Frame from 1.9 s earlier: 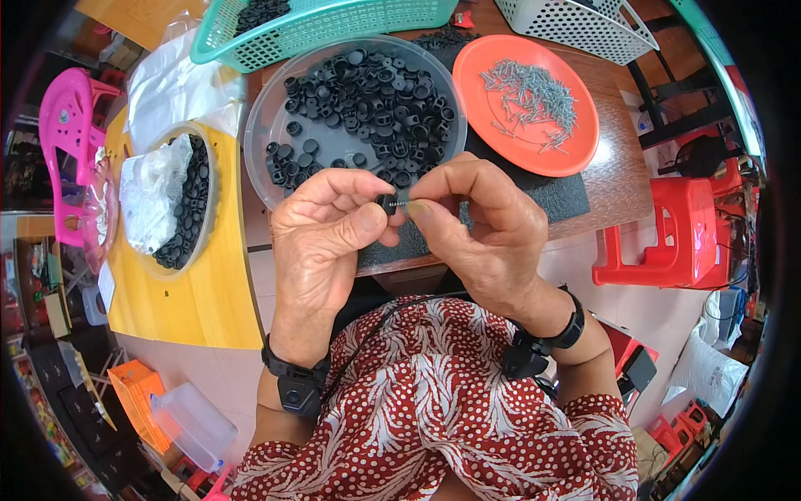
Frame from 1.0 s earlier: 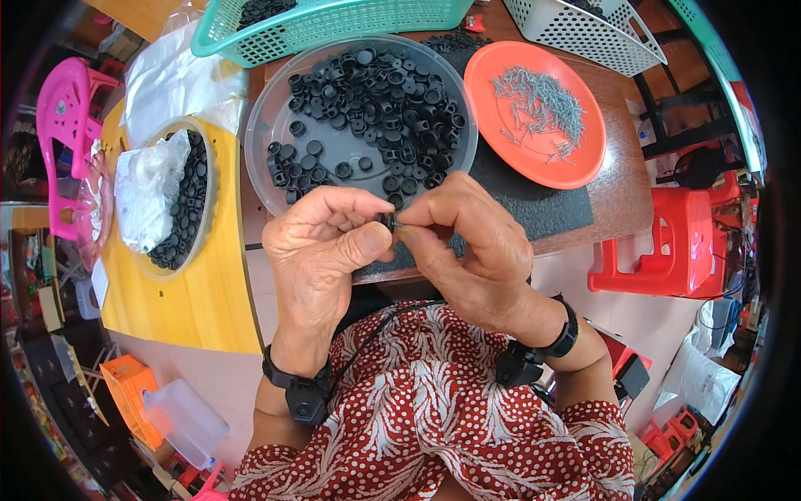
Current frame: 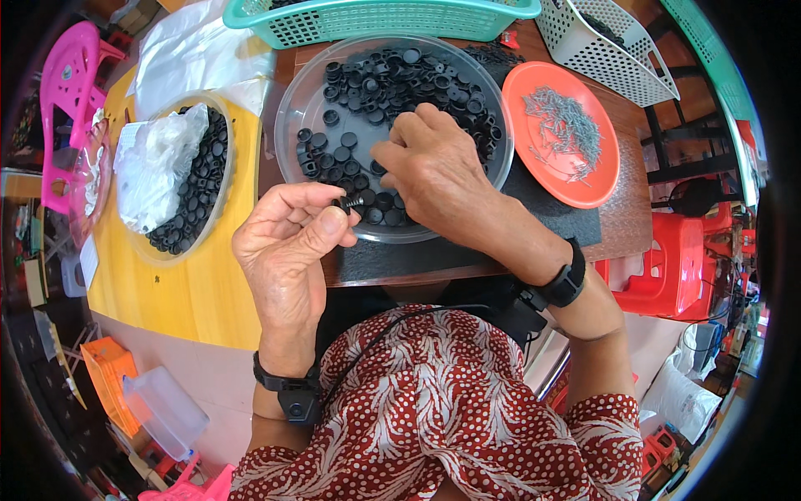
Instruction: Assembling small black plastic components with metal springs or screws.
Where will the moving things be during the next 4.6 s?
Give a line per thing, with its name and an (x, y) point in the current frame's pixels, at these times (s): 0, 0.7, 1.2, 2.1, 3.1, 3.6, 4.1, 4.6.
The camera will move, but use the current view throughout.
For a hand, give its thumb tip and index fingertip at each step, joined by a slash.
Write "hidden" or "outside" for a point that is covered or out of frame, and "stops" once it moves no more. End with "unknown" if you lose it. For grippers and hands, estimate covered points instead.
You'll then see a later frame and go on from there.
black plastic plunger cap: (342, 204) (362, 193) (396, 206) (452, 219) (446, 219) (449, 218) (453, 215) (457, 218)
small metal spring: (355, 200) (378, 189) (410, 207) hidden hidden hidden hidden hidden
round black plastic housing: hidden (390, 201) (420, 209) (471, 212) (464, 210) stops
left hand: (338, 211)/(329, 192) (362, 202)/(350, 176) (395, 216)/(383, 186) (458, 233)/(443, 205) (452, 231)/(440, 205) (458, 226)/(442, 205) (462, 230)/(445, 188) (465, 234)/(454, 196)
right hand: (405, 174)/(396, 165) (403, 219)/(404, 201) (425, 228)/(426, 191) (486, 223)/(475, 193) unknown

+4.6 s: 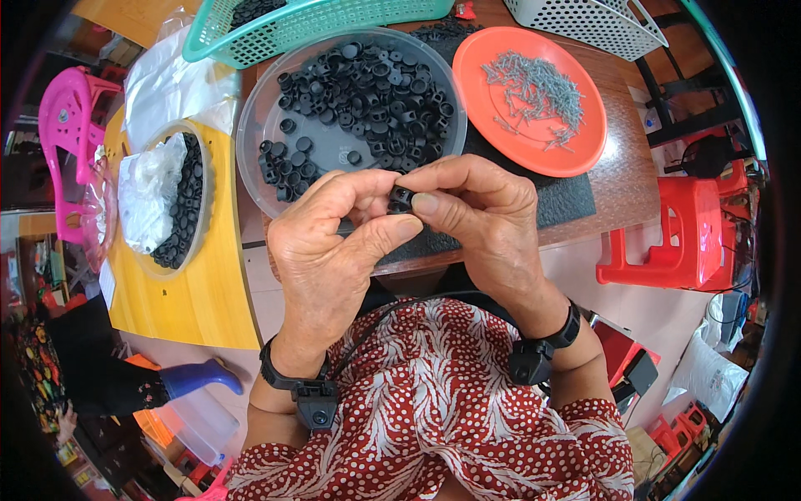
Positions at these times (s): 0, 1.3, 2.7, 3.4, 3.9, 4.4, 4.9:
black plastic plunger cap: (397, 205) (405, 225) (441, 225) (553, 187) hidden hidden hidden
round black plastic housing: (402, 199) (408, 218) (443, 222) (553, 187) hidden hidden hidden
left hand: (409, 221)/(391, 183) (430, 249)/(381, 225) (460, 241)/(419, 227) (425, 224)/(401, 209) (315, 205)/(307, 192) (317, 166)/(308, 147) (353, 166)/(352, 154)
right hand: (420, 202)/(411, 182) (426, 220)/(420, 206) (467, 235)/(455, 217) (562, 187)/(555, 174) (602, 60)/(597, 59) (630, 5)/outside (599, 95)/(591, 82)

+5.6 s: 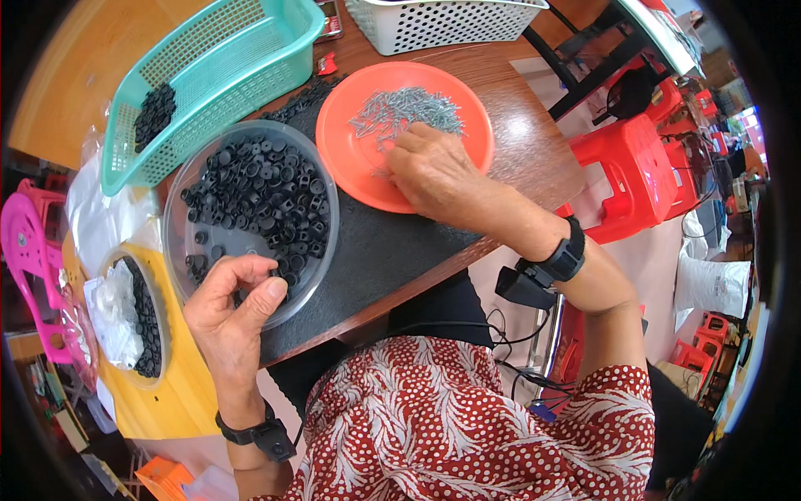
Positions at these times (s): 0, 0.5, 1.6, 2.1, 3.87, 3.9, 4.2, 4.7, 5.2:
black plastic plunger cap: (275, 273) hidden hidden (345, 295) (320, 305) (319, 304) (312, 304) (303, 305) (274, 307)
small metal spring: hidden hidden hidden (370, 293) (327, 304) (326, 304) (320, 302) (280, 299) (248, 295)
left hand: (279, 287)/(265, 272) (279, 233)/(276, 216) (354, 253)/(345, 210) (337, 311)/(334, 270) (321, 321)/(308, 280) (321, 322)/(308, 282) (316, 321)/(300, 283) (306, 319)/(291, 292) (275, 318)/(268, 294)
right hand: (403, 175)/(409, 176) (363, 189)/(367, 166) (398, 258)/(403, 246) (391, 291)/(398, 269) (350, 298)/(347, 296) (349, 299)/(345, 298) (344, 296)/(337, 293) (328, 300)/(317, 298) (296, 310)/(282, 307)

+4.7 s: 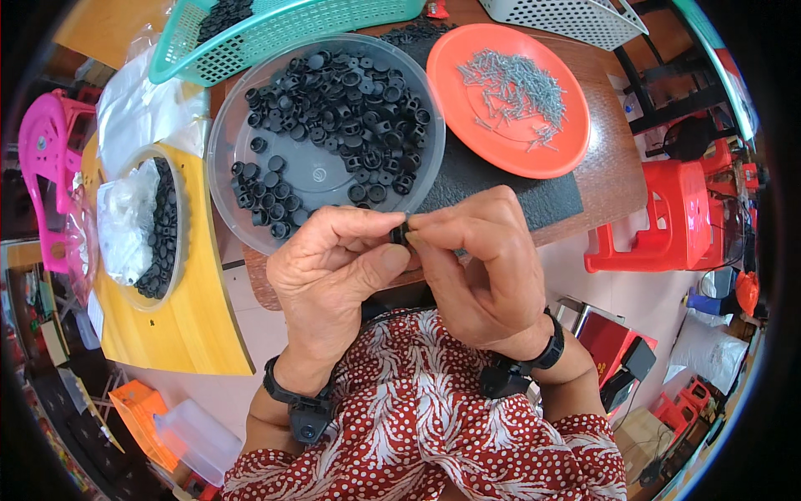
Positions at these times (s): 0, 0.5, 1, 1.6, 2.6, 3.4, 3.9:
black plastic plunger cap: (399, 234) (358, 231) (278, 206) (276, 209) (307, 200) (329, 192) (339, 196)
small metal spring: (375, 221) (327, 210) (287, 201) (286, 202) (319, 195) (341, 185) (357, 191)
round black plastic housing: hidden hidden hidden hidden (338, 192) (361, 193) (381, 180)
left hand: (400, 251)/(386, 216) (359, 244)/(350, 214) (277, 215)/(263, 197) (274, 218)/(265, 199) (316, 211)/(290, 184) (325, 201)/(311, 178) (346, 213)/(322, 179)
right hand: (425, 236)/(435, 227) (382, 241)/(384, 229) (403, 168)/(382, 160) (381, 193)/(377, 185) (359, 211)/(345, 182) (369, 212)/(363, 179) (394, 185)/(379, 156)

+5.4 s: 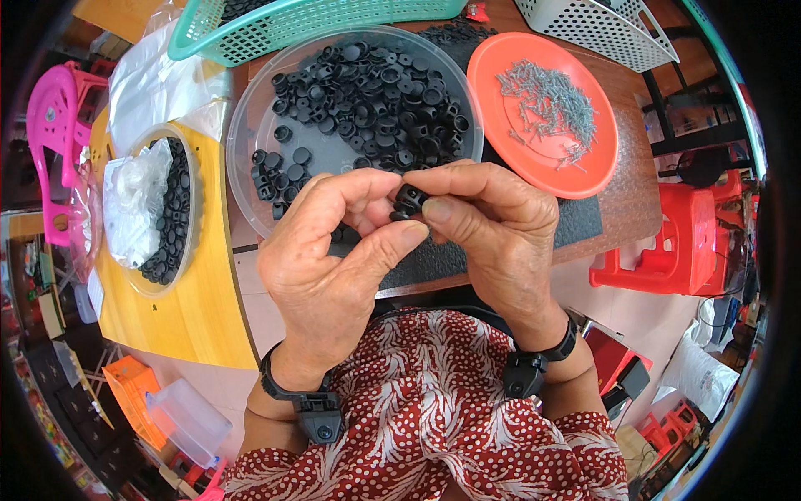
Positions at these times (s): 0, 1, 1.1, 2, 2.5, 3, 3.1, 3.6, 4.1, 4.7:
black plastic plunger cap: (400, 213) (415, 227) (416, 226) (419, 220) (426, 225) (429, 221) (428, 221) (429, 223) (438, 218) hidden
round black plastic housing: (409, 200) (417, 221) (418, 220) (422, 214) (428, 219) (431, 215) (429, 216) (432, 217) (440, 216) hidden
left hand: (410, 231)/(385, 180) (424, 249)/(408, 202) (425, 250)/(409, 203) (429, 247)/(407, 194) (443, 252)/(416, 199) (444, 249)/(421, 202) (444, 253)/(420, 198) (449, 239)/(416, 208) (455, 233)/(413, 211) (318, 171)/(305, 146)
right hand: (427, 207)/(421, 177) (434, 219)/(426, 203) (435, 219)/(429, 203) (437, 219)/(432, 199) (443, 218)/(441, 204) (446, 217)/(441, 200) (448, 217)/(443, 200) (448, 220)/(446, 206) (446, 236)/(451, 206) (596, 1)/(596, 5)

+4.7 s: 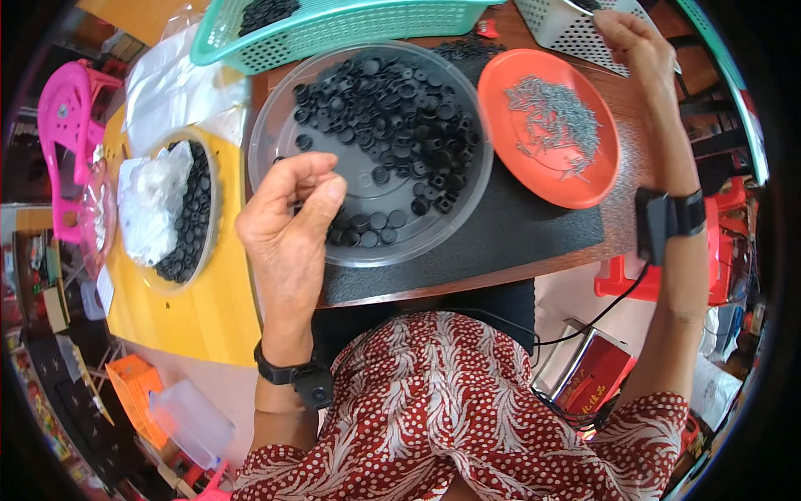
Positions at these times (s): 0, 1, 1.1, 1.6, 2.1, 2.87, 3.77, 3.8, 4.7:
black plastic plunger cap: hidden hidden hidden (430, 212) (432, 223) (416, 220) (403, 222) (404, 222) (393, 186)
left hand: (340, 183)/(328, 159) (395, 194)/(387, 189) (399, 194)/(391, 189) (424, 227)/(412, 213) (430, 231)/(420, 198) (422, 231)/(402, 204) (411, 231)/(392, 204) (411, 231)/(392, 204) (390, 188)/(389, 171)
right hand: (603, 23)/(603, 26) (574, 91)/(568, 75) (555, 125)/(551, 113) (453, 222)/(454, 208) (450, 217)/(454, 199) (550, 161)/(549, 157) (538, 163)/(536, 160) (539, 163)/(537, 162) (483, 152)/(492, 150)

